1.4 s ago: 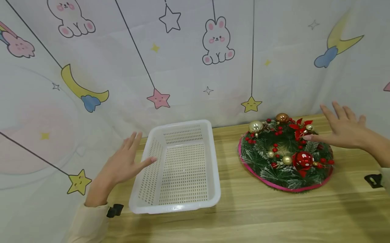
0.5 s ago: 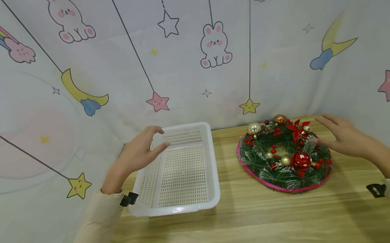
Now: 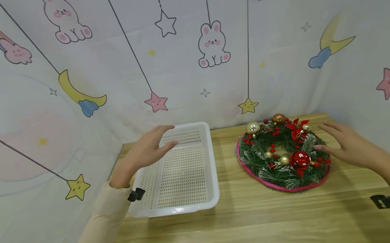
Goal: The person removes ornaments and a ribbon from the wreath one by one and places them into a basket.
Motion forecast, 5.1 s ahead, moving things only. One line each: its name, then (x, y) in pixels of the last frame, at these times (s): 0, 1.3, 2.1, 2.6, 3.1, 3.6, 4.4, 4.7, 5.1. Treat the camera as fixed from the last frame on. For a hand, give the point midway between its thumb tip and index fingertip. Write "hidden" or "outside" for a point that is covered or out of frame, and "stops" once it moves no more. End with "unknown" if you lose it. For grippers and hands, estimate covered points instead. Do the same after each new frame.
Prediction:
red ball ornament with white dots: (300, 160) (300, 160) (300, 160) (300, 160) (300, 160) (300, 160) (306, 157) (310, 153) (316, 150)
left hand: (173, 134) (218, 128) (256, 138) (268, 140) (283, 147) (297, 153) (304, 157) (310, 152) (316, 149)
right hand: (310, 135) (309, 158) (308, 157) (306, 155) (313, 147) (310, 147) (310, 148) (309, 147) (312, 146)

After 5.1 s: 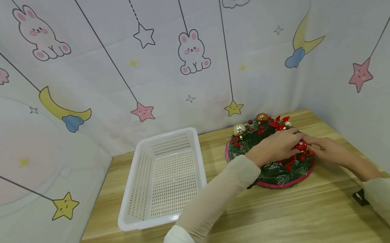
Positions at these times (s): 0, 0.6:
red ball ornament with white dots: (299, 146) (307, 145)

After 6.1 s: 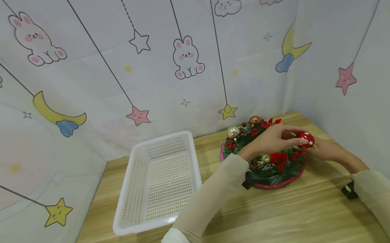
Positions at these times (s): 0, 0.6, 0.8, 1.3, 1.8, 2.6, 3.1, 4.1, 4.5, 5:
red ball ornament with white dots: (305, 140) (260, 125) (253, 124) (234, 129) (207, 130) (177, 134) (174, 137) (174, 144) (174, 151) (176, 154)
left hand: (299, 137) (258, 122) (251, 121) (233, 128) (207, 130) (176, 135) (171, 137) (172, 146) (173, 151) (175, 155)
right hand: (290, 144) (284, 143) (283, 141) (275, 146) (269, 152) (269, 155) stops

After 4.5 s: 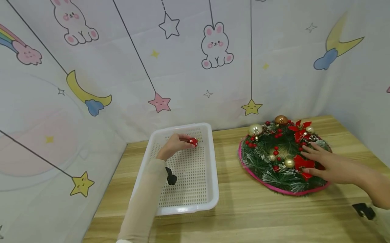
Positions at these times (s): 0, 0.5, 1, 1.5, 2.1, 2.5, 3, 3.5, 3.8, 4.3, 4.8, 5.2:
left hand: (190, 142) (192, 146) (192, 141) (195, 133) (215, 128) (230, 130) (253, 133) (271, 139) (276, 144) (284, 153) (288, 157) (287, 161)

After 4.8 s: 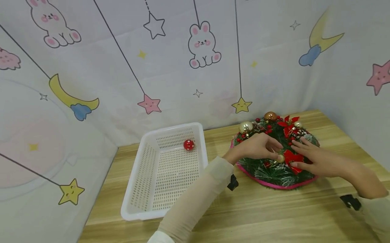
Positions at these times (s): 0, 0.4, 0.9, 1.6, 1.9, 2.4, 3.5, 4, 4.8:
small gold ball ornament: (280, 159) (278, 158) (272, 154) (263, 142) (254, 138) (243, 131) (211, 128) (193, 132) (177, 140)
left hand: (277, 153) (277, 157) (271, 152) (262, 141) (253, 137) (240, 130) (209, 127) (192, 131) (175, 140)

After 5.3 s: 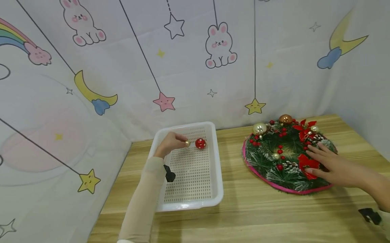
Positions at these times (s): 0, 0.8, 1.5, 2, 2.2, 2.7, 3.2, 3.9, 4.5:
small gold ball ornament: (187, 143) (188, 147) (191, 150) stops
left hand: (185, 142) (186, 147) (190, 139) (203, 137) (212, 136) (226, 132) (247, 133) (268, 140) (277, 147)

